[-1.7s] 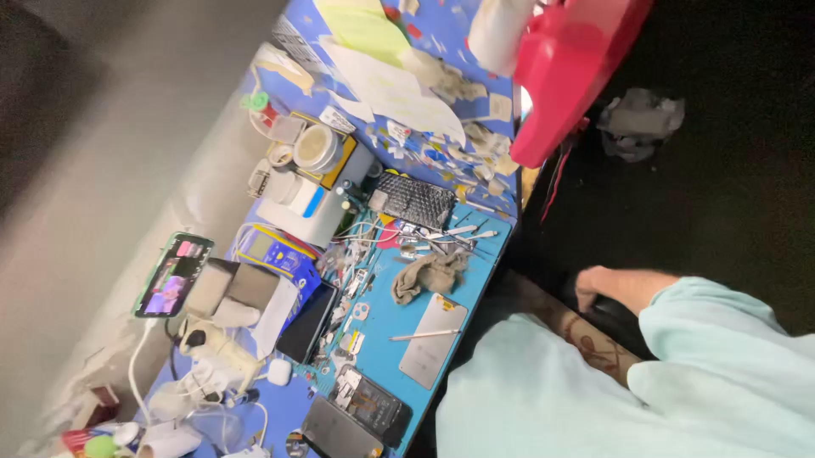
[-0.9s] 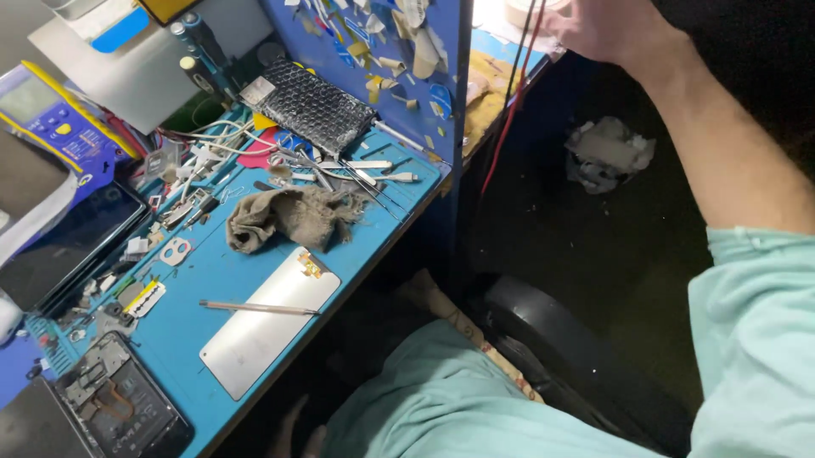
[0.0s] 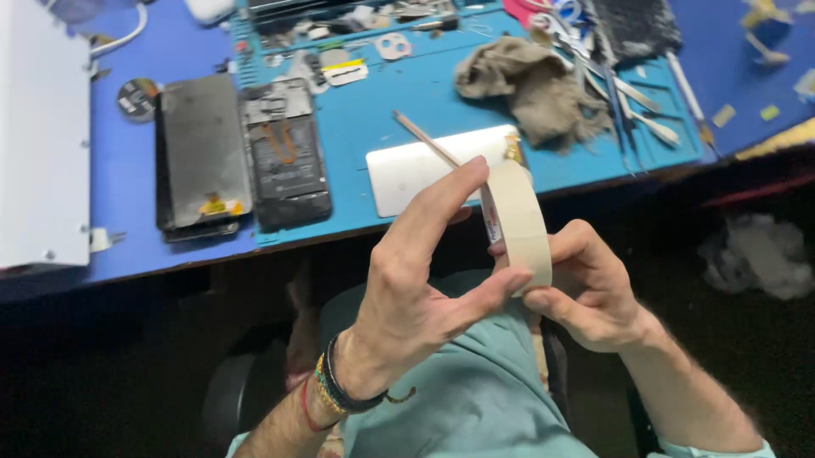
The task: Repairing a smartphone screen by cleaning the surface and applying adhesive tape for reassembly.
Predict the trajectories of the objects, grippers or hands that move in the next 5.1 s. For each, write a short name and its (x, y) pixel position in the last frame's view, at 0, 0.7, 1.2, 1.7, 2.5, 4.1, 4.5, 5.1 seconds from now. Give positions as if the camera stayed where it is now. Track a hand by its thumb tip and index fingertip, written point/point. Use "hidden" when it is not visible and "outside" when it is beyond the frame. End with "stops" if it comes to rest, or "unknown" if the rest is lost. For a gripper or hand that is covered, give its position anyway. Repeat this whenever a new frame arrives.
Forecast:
masking tape roll: (516, 229) (491, 78) (485, 68) (542, 58) (550, 36) hidden hidden hidden
small piece of masking tape: hidden hidden hidden (462, 79) (441, 81) (452, 203) (474, 191) (452, 181)
left hand: (529, 276)/(487, 174) (448, 106)/(429, 104) (432, 67)/(449, 62) (411, 41)/(407, 54) (461, 65)/(449, 38) (455, 203)/(469, 175) (463, 200)/(480, 179) (460, 239)/(475, 211)
right hand: (542, 300)/(542, 270) (505, 163)/(487, 168) (500, 173)/(494, 144) (501, 99)/(506, 43) (492, 59)/(477, 78) outside unknown

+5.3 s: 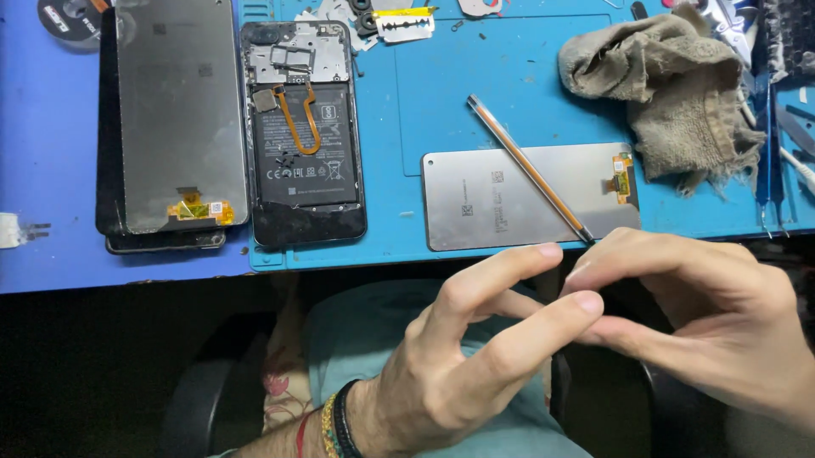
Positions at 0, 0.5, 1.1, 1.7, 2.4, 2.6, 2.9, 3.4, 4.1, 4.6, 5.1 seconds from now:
small piece of masking tape: (542, 238) (513, 217) (479, 195) stops
orange ballpoint pen: (530, 169) (530, 169) (530, 169) (530, 169) (608, 73) (569, 109) (562, 126) stops
left hand: (547, 323)/(583, 308) (459, 329)/(472, 310) (466, 264)/(480, 208) (491, 292)/(473, 237) (486, 283)/(483, 229) (455, 261)/(473, 235) (454, 253)/(472, 234) (468, 247)/(480, 235) stops
right hand: (587, 338)/(584, 272) (527, 197)/(566, 163) (491, 192)/(506, 175) (528, 184)/(576, 183) (571, 117)/(584, 85) (491, 169)/(536, 130) (479, 182)/(501, 167) (482, 171)/(512, 154) (479, 177)/(507, 165) stops

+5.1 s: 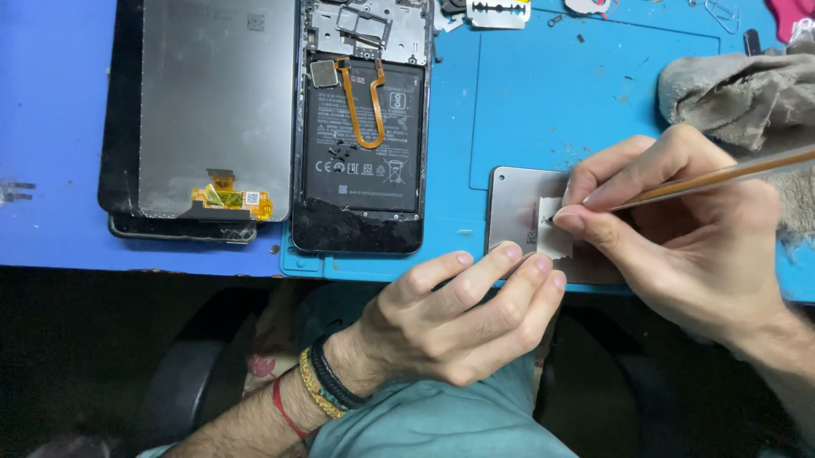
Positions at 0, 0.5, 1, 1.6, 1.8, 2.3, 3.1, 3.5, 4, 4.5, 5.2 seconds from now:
orange ballpoint pen: (694, 182) (695, 179) (692, 177) (694, 178) (691, 179) (699, 173) hidden hidden outside stops
grey cleaning rag: (742, 102) (742, 102) (742, 102) (742, 102) (742, 102) (742, 102) (742, 102) (742, 102) outside outside (569, 440)
left hand: (546, 292)/(559, 284) (548, 288)/(558, 284) (548, 291)/(557, 283) (548, 290)/(558, 283) (548, 288)/(555, 284) (548, 291)/(558, 283) (563, 311)/(581, 289) (600, 370)/(618, 349) unknown
right hand: (563, 212)/(603, 208) (564, 206)/(609, 200) (572, 203)/(621, 196) (579, 204)/(628, 200) (573, 207)/(619, 203) (572, 206)/(618, 199) unknown

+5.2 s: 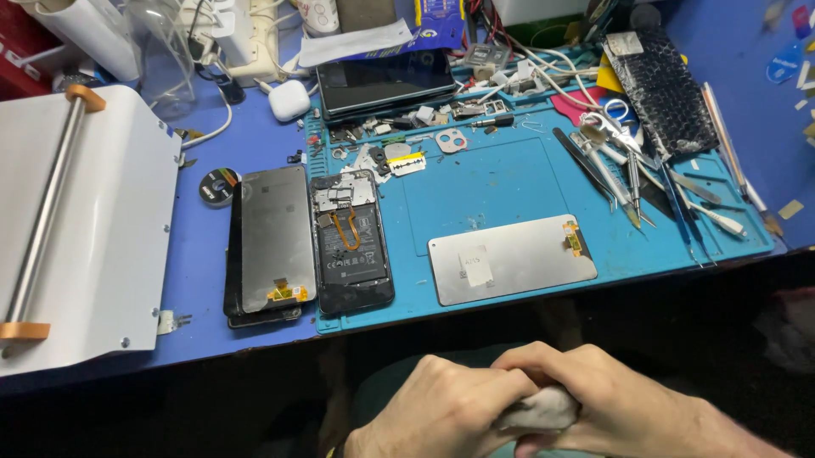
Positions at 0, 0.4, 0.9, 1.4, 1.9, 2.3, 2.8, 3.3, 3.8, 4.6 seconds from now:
grey cleaning rag: (537, 411) (598, 399) (614, 289) (568, 273) (585, 277) (603, 282) (646, 312) (666, 311) (660, 318) (627, 288)
left hand: (530, 416)/(514, 404) (571, 405)/(569, 382) (533, 308)/(545, 287) (534, 304)/(537, 295) (540, 304)/(541, 298) (538, 298)/(540, 297) (537, 290)/(540, 296) (539, 289)/(540, 296) (570, 282)/(573, 260) (577, 272)/(577, 264)
right hand: (519, 449)/(504, 385) (606, 368)/(569, 372) (613, 293)/(601, 286) (589, 278)/(568, 271) (606, 275)/(578, 270) (622, 270)/(589, 272) (668, 289)/(633, 298) (672, 306)/(610, 275) (660, 318)/(626, 314) (634, 273)/(595, 257)

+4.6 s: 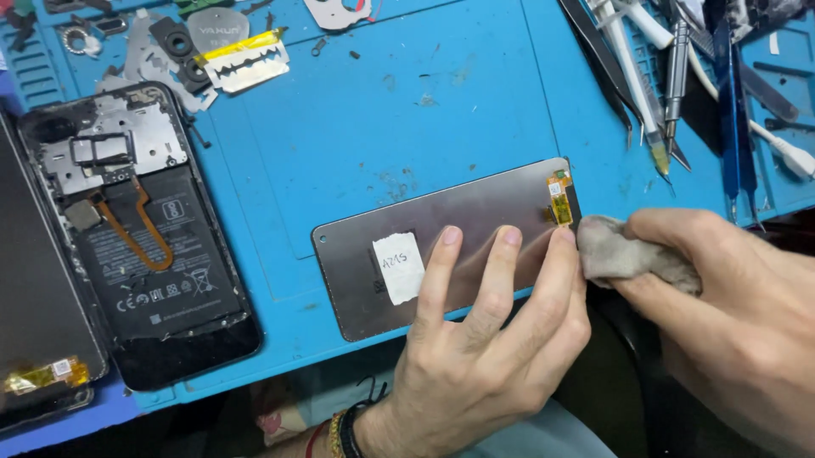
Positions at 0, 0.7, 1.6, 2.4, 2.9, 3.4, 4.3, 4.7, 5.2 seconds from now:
grey cleaning rag: (624, 252) (683, 198) (644, 174) (553, 159) (709, 144) outside outside (782, 10) (782, 10)
small white-handled brush: outside outside outside outside outside outside (678, 76) (699, 112) (673, 145)
left hand: (575, 291)/(571, 262) (573, 268)/(554, 285) (579, 285)/(560, 298) (592, 296)/(585, 302) (584, 305)/(589, 281) (565, 327)/(597, 274) (543, 299)/(577, 263) (538, 266)/(555, 237) (523, 243)/(522, 228)
right hand: (658, 262)/(597, 232) (674, 220)/(645, 208) (668, 184)/(607, 182) (612, 205)/(550, 184) (711, 159)/(683, 130) outside unknown

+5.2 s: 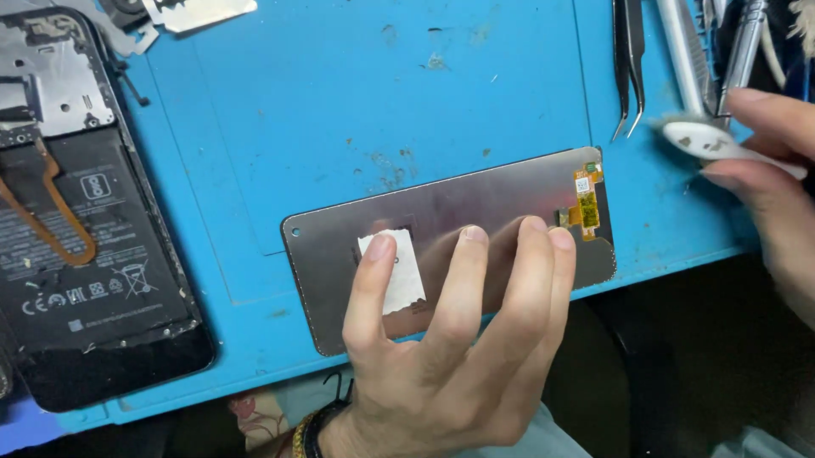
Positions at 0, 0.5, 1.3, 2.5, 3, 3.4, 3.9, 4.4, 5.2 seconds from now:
small white-handled brush: (713, 142) (685, 214) (666, 164) stops
metal craft knife: hidden hidden hidden hidden hidden hidden hidden (759, 217) (658, 245)
blue tweezers: (814, 135) (814, 135) (814, 135) (814, 135) (814, 135) (784, 109) (787, 94) stops
left hand: (552, 250)/(554, 232) (550, 259)/(551, 241) (564, 259)/(573, 241) (568, 322)/(599, 261) (572, 303)/(605, 250) (570, 292)/(601, 258) (558, 255)/(564, 233) (574, 236)/(560, 242) (549, 260)/(559, 225)
right hand: (723, 164)/(726, 108) (715, 230)/(687, 177) outside outside outside outside outside (710, 187)/(783, 159) (675, 256)/(648, 241)

